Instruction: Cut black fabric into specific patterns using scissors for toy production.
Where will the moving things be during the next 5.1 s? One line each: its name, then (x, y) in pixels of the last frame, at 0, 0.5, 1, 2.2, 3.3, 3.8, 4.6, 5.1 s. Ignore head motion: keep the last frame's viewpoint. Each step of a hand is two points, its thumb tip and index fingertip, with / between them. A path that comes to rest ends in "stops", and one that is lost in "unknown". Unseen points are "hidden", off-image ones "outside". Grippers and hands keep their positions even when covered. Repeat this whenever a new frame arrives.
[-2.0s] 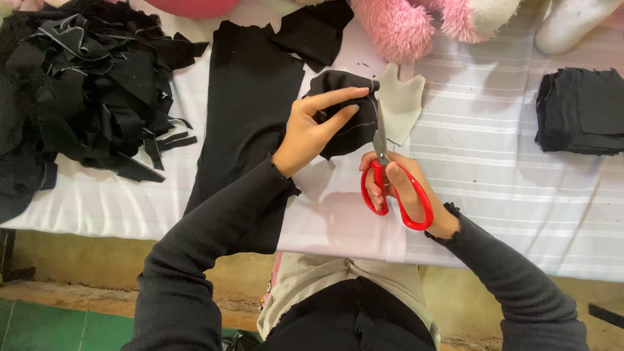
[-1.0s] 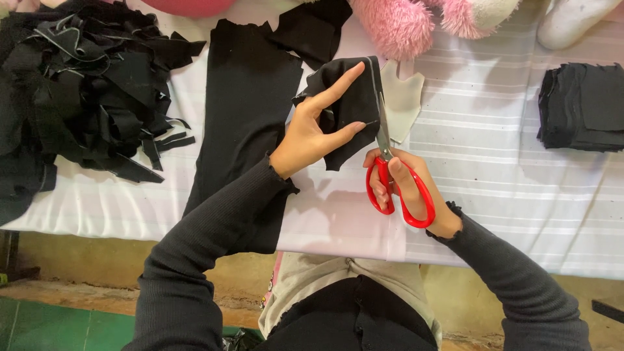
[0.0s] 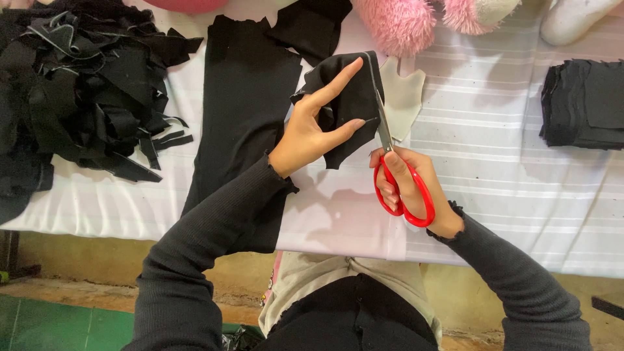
red-handled scissors: (390, 157) (389, 159) (394, 156) (395, 154) (399, 156) (400, 154) (402, 154) (392, 157)
small chalk-marked black fabric piece: (347, 106) (346, 106) (355, 119) (357, 117) (365, 126) (365, 127) (366, 126) (355, 119)
left hand: (361, 121)/(357, 63) (361, 121)/(356, 61) (372, 141)/(372, 76) (373, 142)/(370, 73) (379, 157)/(381, 86) (379, 156)/(379, 86) (379, 155)/(380, 85) (369, 128)/(371, 80)
right hand: (385, 150)/(377, 177) (393, 155)/(371, 174) (402, 150)/(375, 179) (393, 149)/(375, 171) (403, 152)/(377, 170) (401, 149)/(383, 175) (399, 146)/(388, 175) (395, 154)/(368, 169)

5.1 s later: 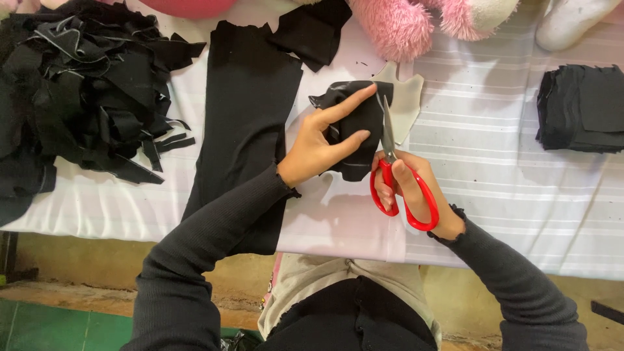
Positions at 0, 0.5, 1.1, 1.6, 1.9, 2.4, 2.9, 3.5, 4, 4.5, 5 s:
small chalk-marked black fabric piece: (356, 124) (358, 126) (356, 124) (358, 122) (357, 122) (368, 129) (369, 129) (368, 129) (367, 122) (371, 123) (372, 120)
left hand: (369, 133)/(371, 86) (368, 139)/(371, 84) (368, 138)/(370, 82) (369, 138)/(368, 80) (370, 137)/(368, 79) (378, 155)/(379, 90) (378, 156)/(378, 90) (378, 152)/(377, 89) (373, 136)/(372, 90) (377, 141)/(375, 93) (380, 143)/(378, 95)
right hand: (395, 159)/(369, 173) (393, 157)/(372, 172) (390, 155)/(374, 176) (392, 154)/(376, 175) (393, 154)/(375, 174) (400, 159)/(378, 181) (396, 154)/(385, 183) (399, 151)/(382, 179) (396, 156)/(373, 172) (402, 152)/(375, 169) (405, 149)/(379, 170)

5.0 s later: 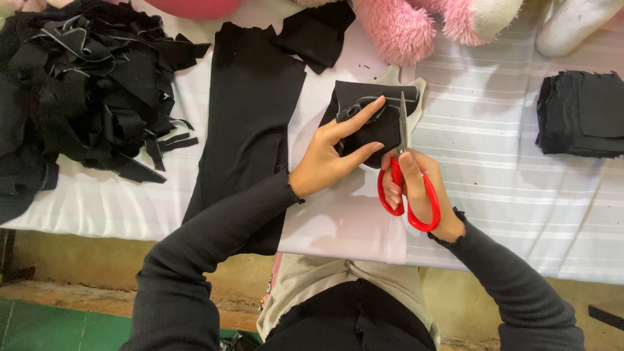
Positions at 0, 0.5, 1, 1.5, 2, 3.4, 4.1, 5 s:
red-handled scissors: (404, 159) (402, 159) (404, 165) (406, 165) (408, 164) (412, 181) (416, 185) (421, 184)
small chalk-marked black fabric piece: (374, 122) (372, 122) (359, 122) (359, 122) (360, 123) (348, 149) stops
left hand: (382, 145)/(381, 98) (380, 144)/(378, 95) (367, 132)/(374, 90) (367, 137)/(377, 89) (369, 138)/(378, 89) (362, 168)/(387, 137) (359, 178)/(388, 149) (359, 173)/(392, 146)
right hand: (406, 151)/(380, 172) (402, 153)/(381, 172) (399, 169)/(381, 181) (398, 166)/(389, 182) (400, 163)/(392, 183) (406, 198)/(406, 202) (405, 204)/(389, 191) (404, 198)/(414, 207)

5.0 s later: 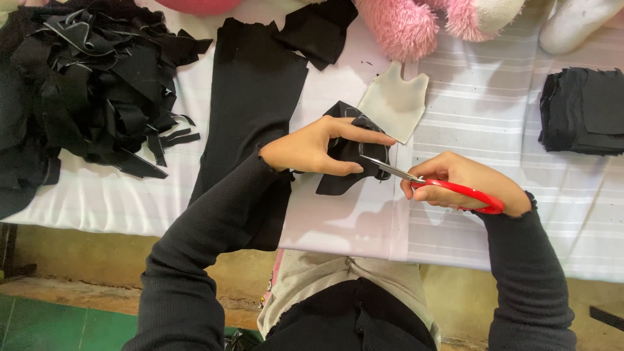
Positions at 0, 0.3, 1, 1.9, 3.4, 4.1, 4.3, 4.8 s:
small chalk-marked black fabric piece: (352, 149) (354, 147) (358, 142) (353, 136) (356, 151) (355, 152) (356, 150) (362, 146)
left hand: (360, 170)/(393, 143) (362, 165)/(393, 137) (366, 158)/(394, 123) (367, 149)/(386, 122) (367, 176)/(391, 138) (363, 181)/(389, 145) (367, 173)/(390, 141) (371, 163)/(390, 121)
right hand: (406, 195)/(416, 204) (406, 192)/(415, 203) (413, 191)/(407, 197) (409, 193)/(408, 193) (406, 201)/(402, 195) (402, 205)/(397, 194) (402, 200)/(397, 191) (400, 193)/(391, 187)

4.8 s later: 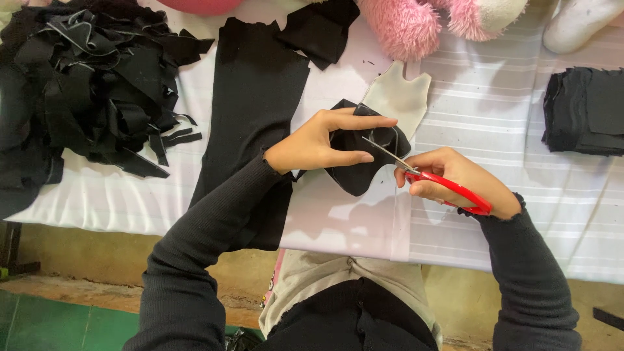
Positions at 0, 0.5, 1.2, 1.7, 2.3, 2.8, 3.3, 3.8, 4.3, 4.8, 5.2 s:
red-handled scissors: (417, 173) (418, 173) (415, 166) (415, 167) (413, 173) (414, 167) (411, 162) (412, 165) (404, 159) stops
small chalk-marked black fabric piece: (365, 144) (365, 144) (368, 134) (369, 135) (368, 145) (372, 136) (370, 126) (370, 129) (368, 118) stops
left hand: (373, 162)/(393, 120) (372, 160)/(392, 119) (368, 136)/(380, 99) (365, 141)/(380, 101) (371, 154)/(390, 113) (367, 145)/(380, 101) (362, 131)/(373, 98) (367, 133)/(378, 97) (363, 127)/(365, 84) (368, 133)/(367, 88) (369, 135)/(368, 86)
right hand: (402, 192)/(394, 186) (403, 191)/(397, 188) (403, 179)/(400, 184) (409, 186)/(399, 187) (404, 194)/(400, 192) (405, 182)/(398, 186) (406, 175)/(394, 179) (404, 177)/(396, 183) (399, 164)/(389, 177) (397, 162)/(387, 178) (397, 172)/(383, 179)

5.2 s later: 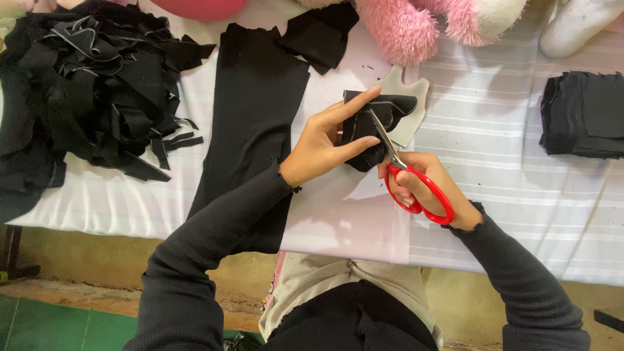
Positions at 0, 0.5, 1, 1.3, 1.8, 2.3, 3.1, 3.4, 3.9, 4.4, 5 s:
red-handled scissors: (401, 165) (401, 162) (400, 163) (401, 163) (402, 162) (405, 161) (408, 176) (408, 177) (409, 177) (405, 172) (410, 156)
small chalk-marked black fabric piece: (371, 124) (370, 123) (371, 125) (372, 125) (372, 125) (370, 123) (366, 150) (364, 152) (365, 151) (369, 137) (361, 137)
left hand: (368, 138)/(367, 91) (360, 130)/(361, 92) (370, 138)/(370, 93) (371, 139)/(371, 92) (372, 139)/(372, 92) (372, 135)/(370, 84) (374, 166)/(395, 120) (369, 170)/(393, 128) (370, 170)/(395, 122) (379, 159)/(384, 94) (365, 121)/(359, 82)
right hand: (395, 174)/(382, 182) (395, 167)/(383, 177) (392, 171)/(379, 175) (392, 169)/(384, 178) (392, 163)/(385, 177) (398, 165)/(387, 175) (402, 197)/(392, 190) (401, 196)/(392, 192) (400, 193)/(391, 191) (403, 191)/(380, 182) (404, 161)/(385, 166)

